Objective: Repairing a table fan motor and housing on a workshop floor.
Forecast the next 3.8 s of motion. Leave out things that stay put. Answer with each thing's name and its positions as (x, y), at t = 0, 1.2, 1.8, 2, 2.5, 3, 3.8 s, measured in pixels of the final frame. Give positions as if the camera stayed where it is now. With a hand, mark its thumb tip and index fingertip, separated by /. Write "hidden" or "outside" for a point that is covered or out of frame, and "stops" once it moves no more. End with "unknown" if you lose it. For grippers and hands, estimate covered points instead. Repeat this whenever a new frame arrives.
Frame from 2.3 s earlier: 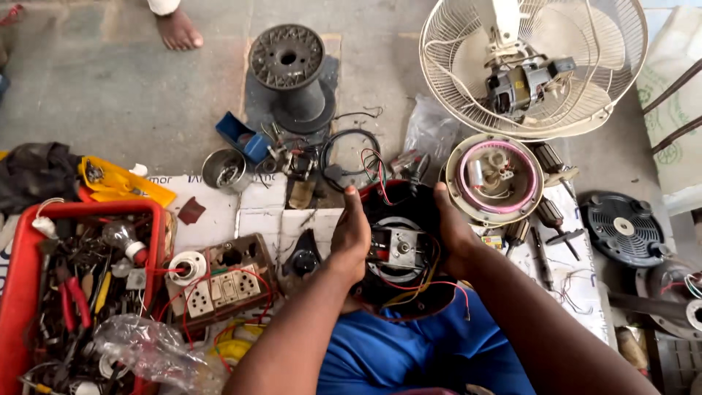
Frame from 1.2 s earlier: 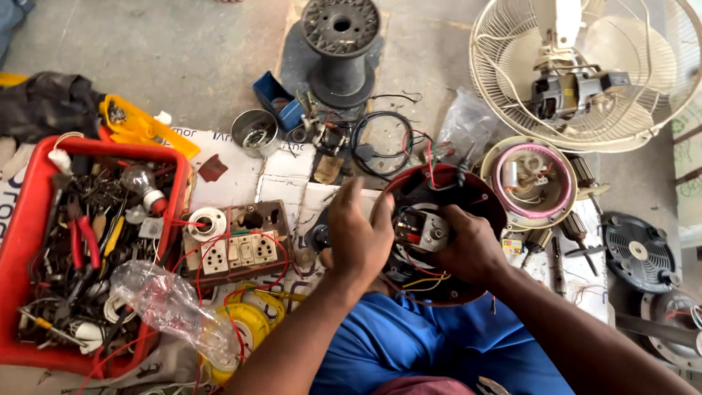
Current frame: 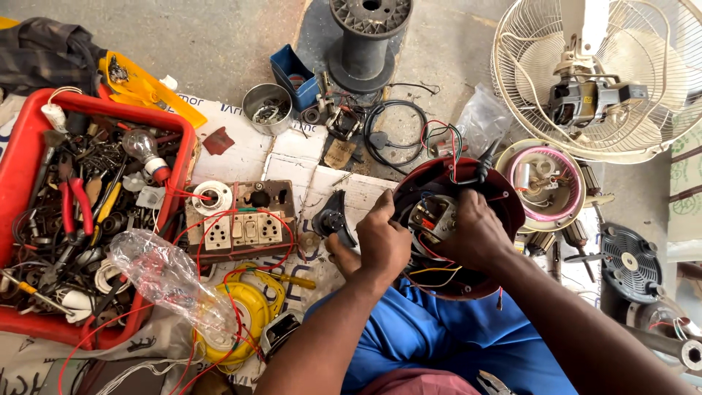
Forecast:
small motor with silver bracket and wires: (434, 223) (432, 228) (432, 225) (433, 228) (433, 230) (436, 233) (428, 236)
left hand: (391, 222)/(387, 191) (392, 228)/(391, 192) (393, 227)/(392, 196) (390, 232)/(390, 197) (395, 234)/(395, 197) (406, 246)/(380, 218) (382, 257)/(373, 222)
right hand: (431, 244)/(460, 202) (440, 235)/(449, 213) (424, 247)/(449, 207) (430, 251)/(441, 200) (440, 248)/(436, 204) (429, 260)/(455, 190) (439, 262)/(424, 204)

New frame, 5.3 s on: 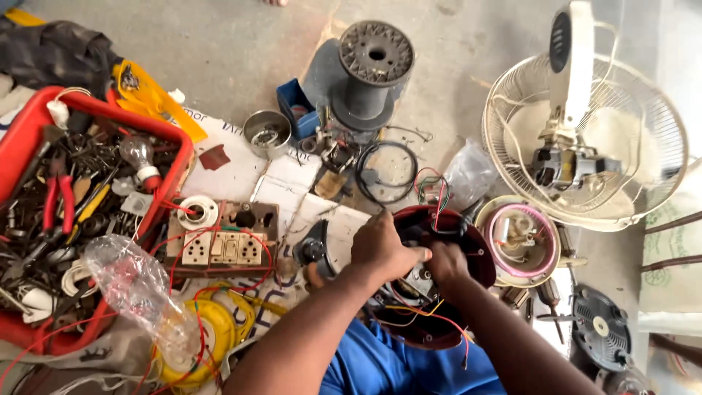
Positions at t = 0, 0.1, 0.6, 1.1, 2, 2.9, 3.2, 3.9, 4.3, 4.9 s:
dark red round motor housing: (431, 274) (432, 273) (445, 285) (438, 268) (432, 269) (434, 263) stops
small motor with silver bracket and wires: (417, 280) (417, 281) (424, 290) (432, 267) (432, 269) (434, 265) stops
hammer with dark handle: hidden hidden hidden hidden (506, 234) (502, 333) (521, 332) (529, 330) (526, 343) (544, 348)
left hand: (428, 249)/(389, 216) (429, 259)/(391, 218) (422, 265)/(397, 216) (427, 266)/(380, 210) (418, 283)/(425, 233) (414, 274)/(426, 230) (405, 269)/(427, 229) (404, 273)/(431, 230) stops
right hand: (424, 238)/(418, 249) (425, 233)/(427, 248) (441, 255)/(441, 266) (521, 282)/(511, 280) (517, 300)/(513, 301) (508, 354)/(513, 315) (535, 340)/(517, 312) (536, 318)/(508, 315) (526, 319)/(508, 346) (540, 321)/(519, 349)

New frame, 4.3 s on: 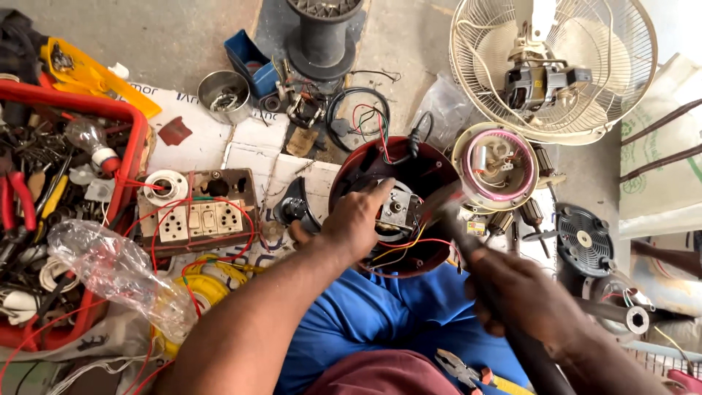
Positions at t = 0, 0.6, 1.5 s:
hammer with dark handle: (485, 269) (499, 270) (531, 289)
left hand: (367, 218)/(389, 177) (366, 221)/(391, 177) (367, 241)/(389, 174)
right hand: (482, 247)/(469, 276) (493, 246)/(478, 276) (517, 323)/(512, 284)

